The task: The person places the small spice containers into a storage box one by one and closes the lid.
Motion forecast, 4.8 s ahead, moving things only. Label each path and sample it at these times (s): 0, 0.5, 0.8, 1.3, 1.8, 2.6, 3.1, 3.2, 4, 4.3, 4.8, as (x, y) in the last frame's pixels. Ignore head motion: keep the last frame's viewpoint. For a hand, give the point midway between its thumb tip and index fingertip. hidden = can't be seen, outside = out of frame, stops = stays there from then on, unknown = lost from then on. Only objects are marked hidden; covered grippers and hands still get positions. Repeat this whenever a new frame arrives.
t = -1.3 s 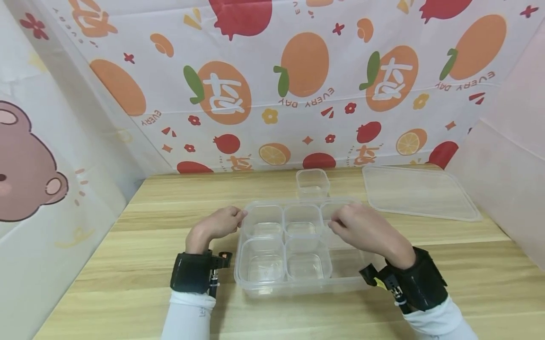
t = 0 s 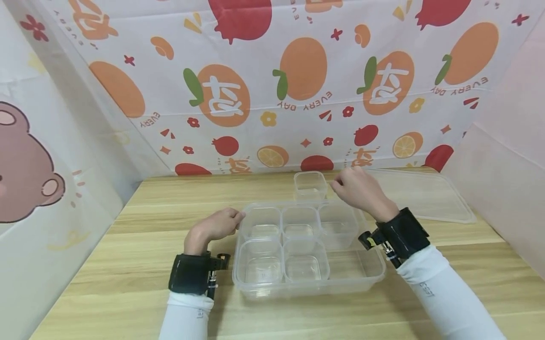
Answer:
right hand: (326, 189) (321, 182) (319, 184) (316, 186) (316, 189) (314, 193) (315, 194) (315, 194) (314, 191) (310, 186) (311, 183)

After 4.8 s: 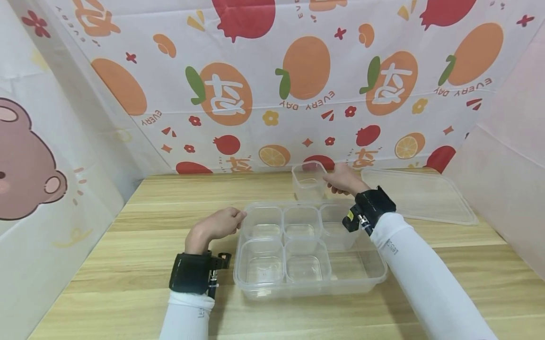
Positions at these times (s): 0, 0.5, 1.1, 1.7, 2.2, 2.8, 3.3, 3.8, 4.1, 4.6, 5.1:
small clear plastic container: (310, 180) (311, 179) (310, 179) (310, 176) (312, 174) (316, 176) (317, 178) (322, 179) (325, 181) (329, 185) (334, 191)
right hand: (313, 183) (314, 179) (313, 177) (315, 173) (319, 172) (323, 173) (325, 173) (331, 174) (335, 175) (341, 179) (346, 184)

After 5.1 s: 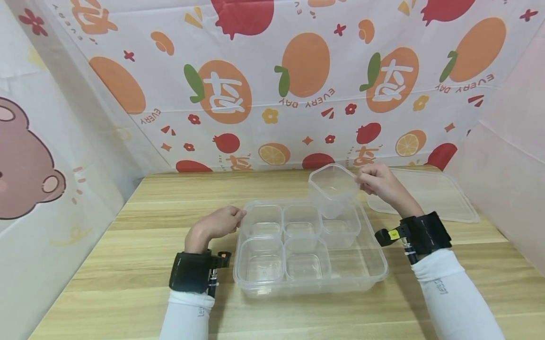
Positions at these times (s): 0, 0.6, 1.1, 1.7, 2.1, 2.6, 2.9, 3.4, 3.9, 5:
small clear plastic container: (334, 190) (335, 193) (336, 195) (340, 200) (343, 204) (346, 208) (347, 213) (351, 221) (354, 230) (358, 242)
right hand: (346, 183) (348, 187) (350, 189) (352, 193) (355, 198) (359, 201) (357, 204) (359, 208) (358, 215) (361, 226)

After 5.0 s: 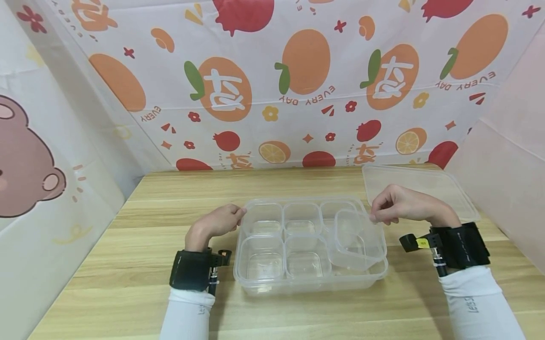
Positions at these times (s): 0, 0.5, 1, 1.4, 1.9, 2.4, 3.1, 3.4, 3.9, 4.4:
small clear plastic container: (359, 239) (364, 242) (357, 248) (354, 253) stops
right hand: (361, 223) (365, 225) (357, 230) (351, 233) (347, 236) (345, 236) (344, 236) (345, 228) (355, 216) (356, 221)

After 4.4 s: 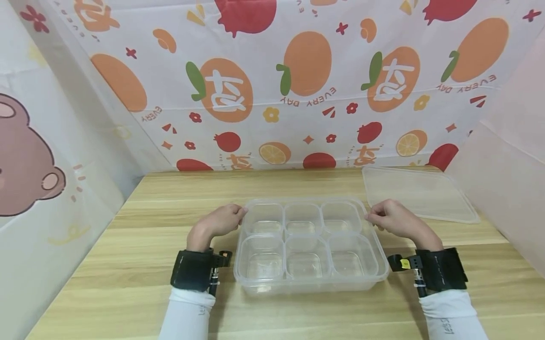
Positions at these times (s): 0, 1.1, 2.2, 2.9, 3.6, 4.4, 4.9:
right hand: (357, 223) (358, 223) (381, 207) (388, 216) (385, 217) (386, 201) (386, 199)

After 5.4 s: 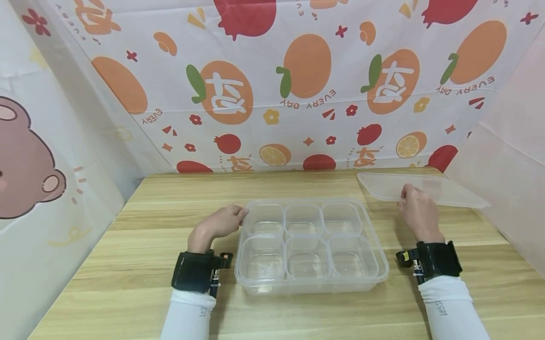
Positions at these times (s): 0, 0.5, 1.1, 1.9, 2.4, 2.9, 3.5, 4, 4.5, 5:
translucent rectangular box lid: (420, 190) (423, 183) (420, 149) (386, 172) (384, 157) (395, 130) (370, 157) (354, 165) (337, 173) (323, 180)
left hand: (233, 218) (233, 218) (233, 218) (232, 219) (231, 219) (231, 219) (232, 220) (231, 214) (232, 198) (236, 192)
right hand: (392, 199) (400, 188) (424, 169) (419, 177) (401, 169) (418, 160) (402, 172) (389, 173) (372, 181) (362, 184)

